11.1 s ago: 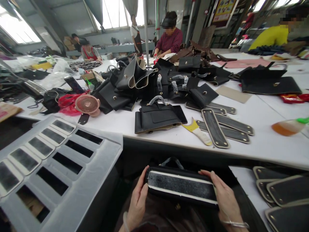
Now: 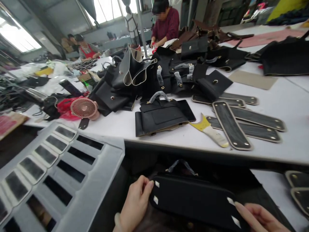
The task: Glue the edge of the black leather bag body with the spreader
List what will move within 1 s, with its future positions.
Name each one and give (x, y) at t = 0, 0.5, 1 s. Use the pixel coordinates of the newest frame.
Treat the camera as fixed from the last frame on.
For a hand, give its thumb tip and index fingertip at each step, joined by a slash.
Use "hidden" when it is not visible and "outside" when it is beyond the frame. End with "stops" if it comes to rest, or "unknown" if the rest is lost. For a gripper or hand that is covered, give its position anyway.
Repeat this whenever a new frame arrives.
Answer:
black leather bag body: (193, 197) (186, 195) (189, 196)
black base panel with four white-covered studs: (196, 205) (188, 201) (190, 201)
left hand: (153, 180)/(151, 192) (155, 190)/(147, 184) (155, 191)/(149, 181)

